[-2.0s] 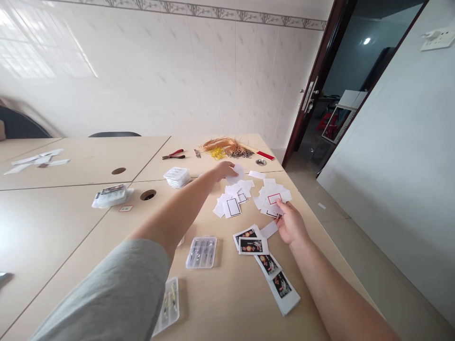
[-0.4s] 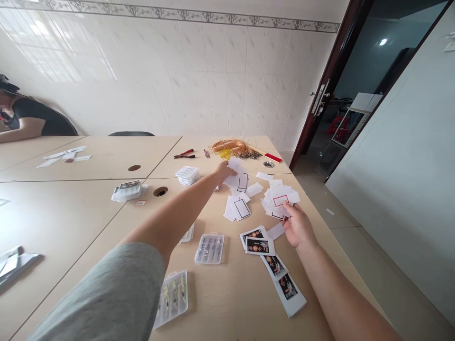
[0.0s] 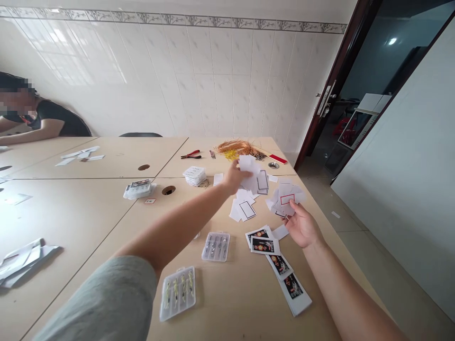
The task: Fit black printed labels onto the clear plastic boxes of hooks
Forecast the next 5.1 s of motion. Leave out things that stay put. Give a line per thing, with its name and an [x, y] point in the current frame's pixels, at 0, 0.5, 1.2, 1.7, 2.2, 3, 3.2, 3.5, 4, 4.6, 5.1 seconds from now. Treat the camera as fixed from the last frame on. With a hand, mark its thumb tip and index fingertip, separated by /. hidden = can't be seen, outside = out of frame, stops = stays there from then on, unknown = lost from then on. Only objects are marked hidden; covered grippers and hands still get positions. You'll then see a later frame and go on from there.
stack of white backing cards: [286, 197] [286, 200] [276, 205] [275, 208] [263, 204] [267, 207] [267, 209] [267, 212] [266, 212] [267, 213] [267, 217]
bunch of black-outlined white cards: [252, 176] [257, 191] [264, 195] hidden hidden hidden hidden hidden hidden hidden hidden
left hand: [250, 164]/[248, 163] [259, 186]/[249, 174] [269, 203]/[264, 182] [264, 202]/[270, 197] [252, 187]/[257, 195] [267, 206]/[264, 202] [267, 205]/[265, 202] [270, 212]/[268, 206] [266, 216]/[264, 207] [269, 219]/[268, 208] [267, 220]/[265, 212]
right hand: [289, 195]/[285, 194] [292, 196]/[289, 194] [278, 200]/[274, 200] [275, 199]/[271, 198] [267, 195]/[267, 193] [263, 207]/[264, 201] [263, 208]/[264, 202] [263, 210]/[263, 200] [263, 213]/[263, 202] [261, 215]/[261, 204] [266, 207]/[267, 202]

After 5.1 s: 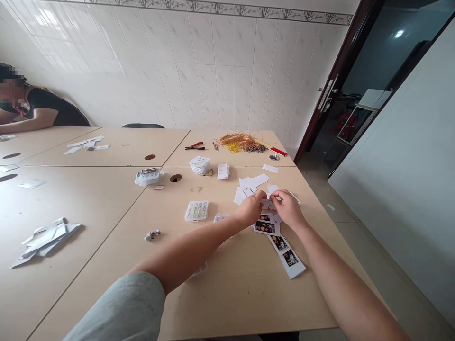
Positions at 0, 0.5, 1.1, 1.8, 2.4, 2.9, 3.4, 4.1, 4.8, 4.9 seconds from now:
stack of white backing cards: [268, 203] [270, 204] [266, 202] [273, 196] [273, 195] [274, 192] [262, 192] [260, 196] [257, 195] [253, 196]
bunch of black-outlined white cards: [245, 190] [245, 190] [245, 190] [248, 190] [250, 190] [249, 181] [252, 189] hidden hidden hidden
right hand: [268, 194]/[268, 189] [283, 185]/[285, 182] [265, 199]/[265, 193] [271, 198]/[273, 195] [271, 198]/[272, 195] [270, 192]/[268, 189] [268, 191]/[266, 190] [264, 194]/[262, 192] [259, 198]/[258, 193] [255, 199]/[256, 191]

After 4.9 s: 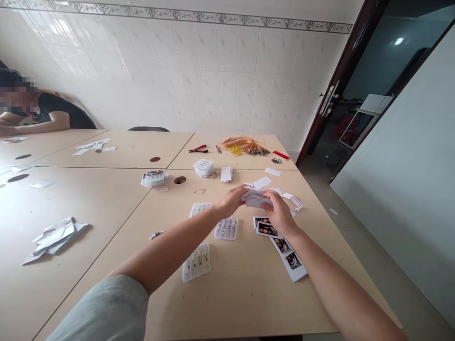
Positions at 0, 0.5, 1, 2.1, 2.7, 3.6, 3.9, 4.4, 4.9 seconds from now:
stack of white backing cards: [256, 199] [255, 205] [261, 201] [261, 200] [259, 204] [260, 201] [257, 205] [263, 199] [268, 200]
left hand: [253, 186]/[254, 188] [254, 191]/[254, 193] [251, 181]/[250, 180] [260, 186]/[258, 184] [259, 185]/[255, 182] [258, 193]/[257, 189] [261, 184]/[258, 180] [264, 190]/[261, 186] [272, 180]/[272, 176]
right hand: [259, 201]/[259, 194] [255, 205]/[255, 199] [260, 205]/[259, 200] [260, 205]/[260, 198] [261, 208]/[259, 203] [261, 206]/[261, 201] [260, 208]/[260, 203] [264, 204]/[263, 197] [268, 201]/[267, 196]

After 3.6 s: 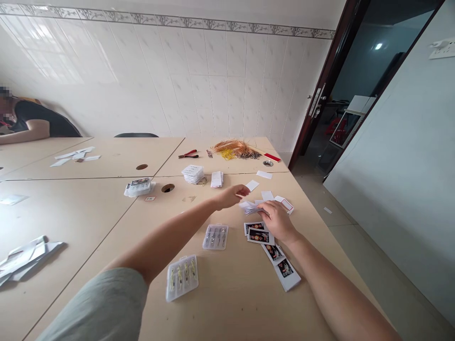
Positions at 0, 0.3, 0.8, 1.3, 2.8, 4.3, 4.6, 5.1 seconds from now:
stack of white backing cards: [251, 207] [248, 211] [254, 205] [259, 205] [241, 208] [217, 216] [219, 221] [236, 221]
left hand: [249, 198]/[249, 194] [253, 188]/[249, 184] [255, 194]/[253, 191] [263, 184]/[263, 180] [240, 206]/[239, 204] [215, 212]/[227, 214] [219, 218]/[227, 220] [231, 225]/[232, 227]
right hand: [252, 212]/[252, 206] [251, 214]/[251, 209] [255, 209]/[254, 202] [259, 206]/[258, 201] [239, 211]/[240, 204] [223, 221]/[222, 215] [225, 229]/[227, 220] [233, 224]/[235, 224]

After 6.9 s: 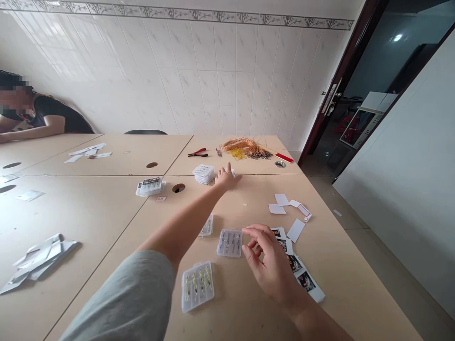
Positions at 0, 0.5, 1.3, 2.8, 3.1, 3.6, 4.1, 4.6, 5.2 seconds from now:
small bunch of red-outlined white cards: [283, 200] [283, 200] [283, 200] [283, 200] [284, 201] [282, 200] [225, 251] [218, 248] [220, 254]
left hand: [239, 176]/[233, 169] [188, 224]/[186, 209] [193, 320]/[210, 267] [216, 270]/[232, 249] [216, 272]/[232, 251] [220, 276]/[231, 250] [227, 246]/[232, 240] [220, 243]/[223, 240] [220, 241]/[226, 244]
right hand: [247, 246]/[240, 235] [242, 252]/[235, 240] [251, 249]/[250, 229] [289, 230]/[288, 224] [277, 216]/[276, 209] [273, 197]/[274, 193] [228, 235]/[227, 230] [261, 211]/[262, 206] [226, 253]/[228, 254]

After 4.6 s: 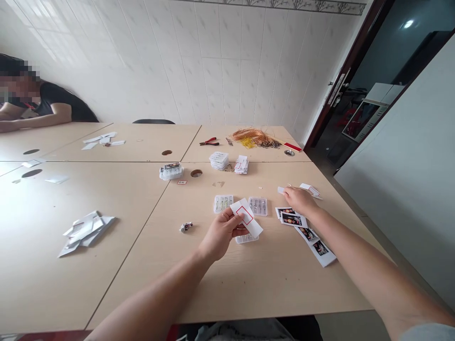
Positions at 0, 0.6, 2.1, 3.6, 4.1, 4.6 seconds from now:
small bunch of red-outlined white cards: [246, 217] [247, 221] [241, 162] hidden hidden hidden
clear plastic hook box with black label: [171, 170] [171, 170] [171, 170] [170, 205] hidden hidden
left hand: [250, 212]/[248, 213] [250, 209]/[251, 215] [215, 196]/[210, 178] [163, 213]/[178, 211] [116, 165]/[111, 154] [199, 207]/[199, 186]
right hand: [275, 192]/[275, 188] [252, 221]/[253, 223] [236, 153]/[239, 150] unknown

